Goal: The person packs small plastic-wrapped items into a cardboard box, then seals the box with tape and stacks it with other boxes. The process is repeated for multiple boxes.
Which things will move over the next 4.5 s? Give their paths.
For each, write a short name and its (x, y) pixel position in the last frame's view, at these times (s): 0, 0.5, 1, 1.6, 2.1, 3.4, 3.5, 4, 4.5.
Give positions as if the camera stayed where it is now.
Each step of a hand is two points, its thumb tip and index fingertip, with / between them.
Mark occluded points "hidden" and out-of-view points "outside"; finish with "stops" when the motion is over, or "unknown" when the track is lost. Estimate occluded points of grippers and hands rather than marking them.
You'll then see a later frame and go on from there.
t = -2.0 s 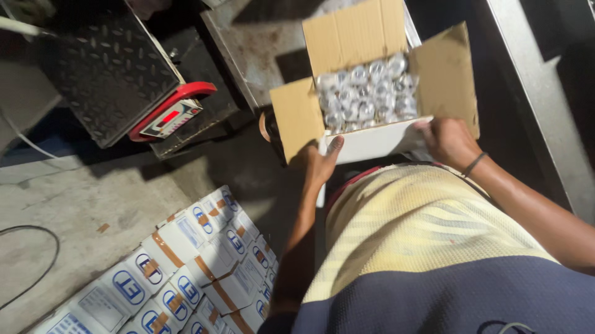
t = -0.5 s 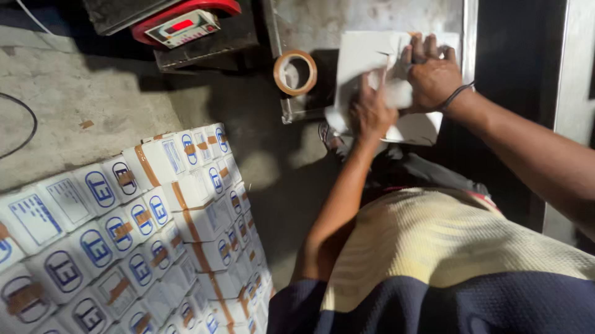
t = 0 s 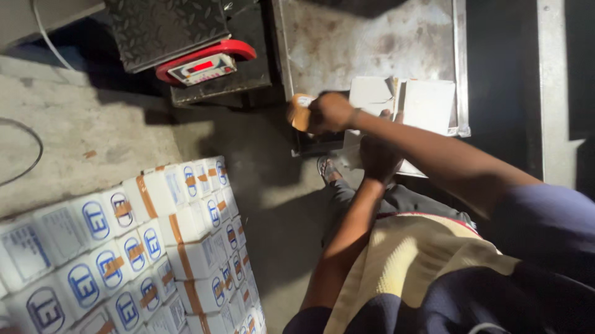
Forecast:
white cardboard box: (402, 121) (392, 125) (393, 128) (392, 126) (394, 118) (424, 137) (418, 135) (209, 8) outside
brown packing tape roll: (303, 113) (406, 114) (399, 124) (386, 205) (387, 194) (306, 107) stops
white wrapped cutter tool: (358, 141) (368, 152) (380, 155) (372, 218) (367, 175) (351, 179) (357, 178) (182, 79) (161, 101)
left hand: (404, 140)/(399, 115) (401, 154)/(395, 124) (411, 152)/(392, 134) (403, 207)/(387, 196) (389, 167)/(382, 166) (368, 175)/(365, 177) (362, 175)/(360, 176) (197, 72)/(184, 72) (163, 83)/(176, 82)
right hand: (316, 127)/(317, 114) (413, 128)/(417, 107) (380, 67)/(384, 63) (343, 92)/(359, 74) (375, 180)/(377, 169) (463, 81)/(450, 84) (458, 70)/(442, 76) outside outside

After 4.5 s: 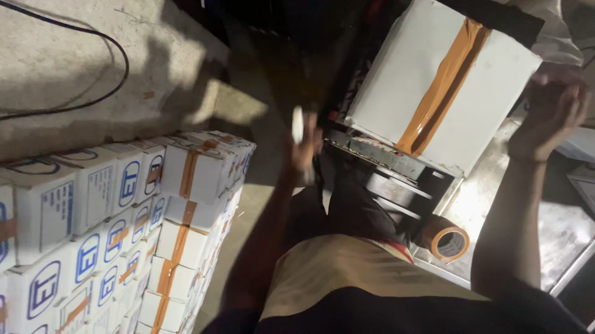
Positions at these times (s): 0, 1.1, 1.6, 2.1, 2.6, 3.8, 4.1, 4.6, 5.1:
white cardboard box: (442, 88) (261, 280) outside outside outside hidden hidden hidden hidden
white wrapped cutter tool: (298, 130) (283, 301) hidden hidden hidden outside (205, 324) (276, 294) (341, 253)
left hand: (318, 119)/(324, 120) (272, 300)/(277, 286) outside outside outside outside (212, 330)/(207, 320) (290, 296)/(276, 294) (352, 254)/(349, 247)
right hand: (578, 84)/(553, 75) (210, 270)/(220, 272) outside outside outside outside outside (431, 287)/(432, 281) outside

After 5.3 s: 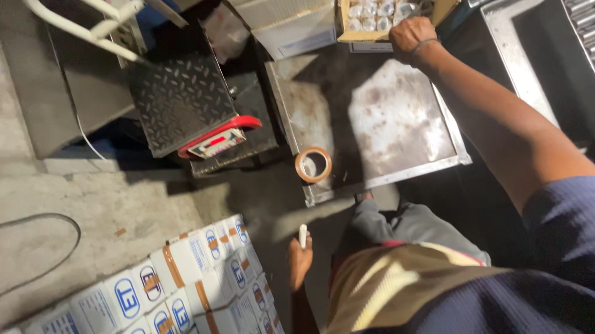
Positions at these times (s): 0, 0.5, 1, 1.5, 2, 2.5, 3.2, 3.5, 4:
white cardboard box: (383, 20) (392, 115) (391, 154) (388, 159) (390, 163) (394, 157) stops
brown packing tape roll: (313, 164) (313, 164) (313, 164) (313, 164) (313, 164) (313, 164) (398, 144) stops
white wrapped cutter tool: (303, 237) (351, 221) (387, 190) (361, 202) (364, 170) (383, 184) (391, 184) (379, 187) (389, 181)
left hand: (311, 231)/(307, 226) (360, 226)/(354, 217) (376, 200)/(371, 172) (354, 200)/(358, 181) (377, 168)/(372, 139) (405, 178)/(402, 156) (413, 180)/(388, 160) (410, 174)/(391, 153) (413, 162)/(390, 143)
right hand: (393, 36)/(397, 37) (410, 165)/(401, 159) (390, 104)/(393, 73) (396, 200)/(386, 161) (469, 88)/(459, 93) (371, 123)/(382, 120) (414, 159)/(403, 148) (409, 152)/(408, 131) (425, 144)/(412, 138)

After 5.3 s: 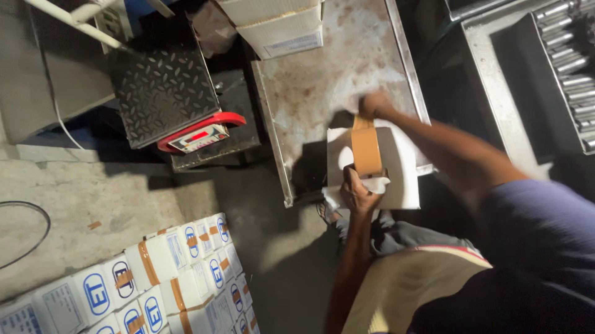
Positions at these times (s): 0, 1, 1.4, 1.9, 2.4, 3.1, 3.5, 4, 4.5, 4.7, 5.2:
white cardboard box: (372, 168) (371, 160) (368, 164) (368, 164) (366, 170) (351, 159) (207, 82) (198, 81) (199, 89) (221, 113) (276, 307)
brown packing tape roll: (368, 161) (368, 210) (368, 215) (335, 235) (296, 154) (296, 154) (296, 154) (296, 154) (296, 154) (296, 154) hidden
white wrapped cutter tool: (361, 189) (356, 215) (355, 223) (303, 245) (331, 227) (293, 210) (176, 139) (195, 217) (148, 123) (192, 159) outside
left hand: (388, 171)/(366, 170) (380, 192)/(367, 197) (371, 218)/(367, 219) (315, 239)/(314, 241) (347, 199)/(348, 200) (305, 212)/(308, 214) (179, 129)/(176, 133) (188, 187)/(194, 197) (141, 112)/(162, 115) (199, 144)/(214, 144) outside/(297, 327)
right hand: (347, 122)/(349, 119) (330, 144)/(332, 128) (359, 202)/(360, 207) (321, 227)/(324, 213) (340, 157)/(331, 149) (356, 101)/(352, 110) outside/(181, 12) (248, 59)/(249, 63) (191, 26)/(187, 39) (188, 46)/(189, 66) (219, 314)/(228, 318)

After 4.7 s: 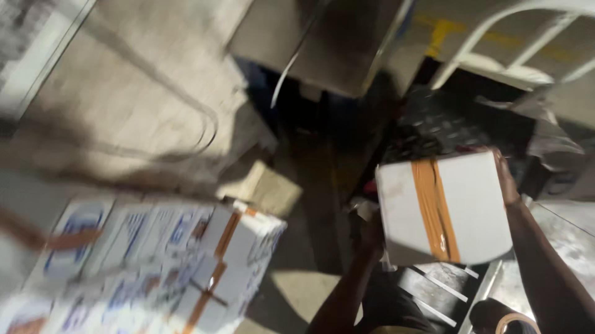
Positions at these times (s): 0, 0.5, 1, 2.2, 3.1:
white cardboard box: (443, 209) outside outside outside hidden
white wrapped cutter tool: (364, 208) outside outside outside outside
left hand: (392, 209)/(395, 214) outside outside outside outside
right hand: (507, 156)/(474, 161) outside outside outside outside

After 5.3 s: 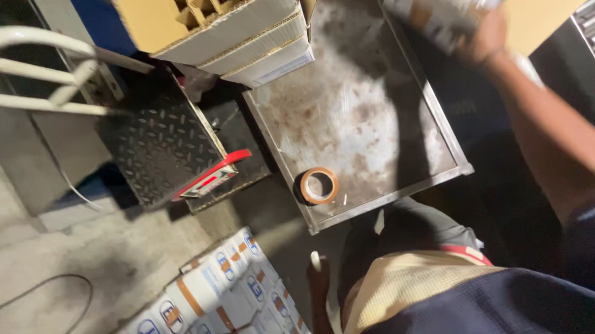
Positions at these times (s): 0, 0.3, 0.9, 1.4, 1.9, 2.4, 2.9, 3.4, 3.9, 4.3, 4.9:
white cardboard box: hidden (413, 109) (402, 154) (374, 174) (376, 178) (384, 181) (390, 179) (396, 175) (386, 177) stops
brown packing tape roll: (319, 186) (319, 186) (319, 186) (319, 186) (319, 186) (319, 186) (319, 186) (336, 165) (397, 171) stops
white wrapped cutter tool: (315, 262) (314, 238) (343, 199) (311, 185) (312, 186) (358, 186) (369, 202) (378, 199) (376, 202) (379, 201) (381, 203)
left hand: (327, 251)/(325, 256) (325, 235)/(318, 230) (356, 181)/(353, 185) (340, 193)/(292, 175) (337, 184)/(321, 169) (373, 179)/(361, 151) (390, 182)/(387, 167) (402, 190)/(394, 174) (407, 189)/(387, 169) (411, 190)/(386, 167) (397, 186)/(390, 168)

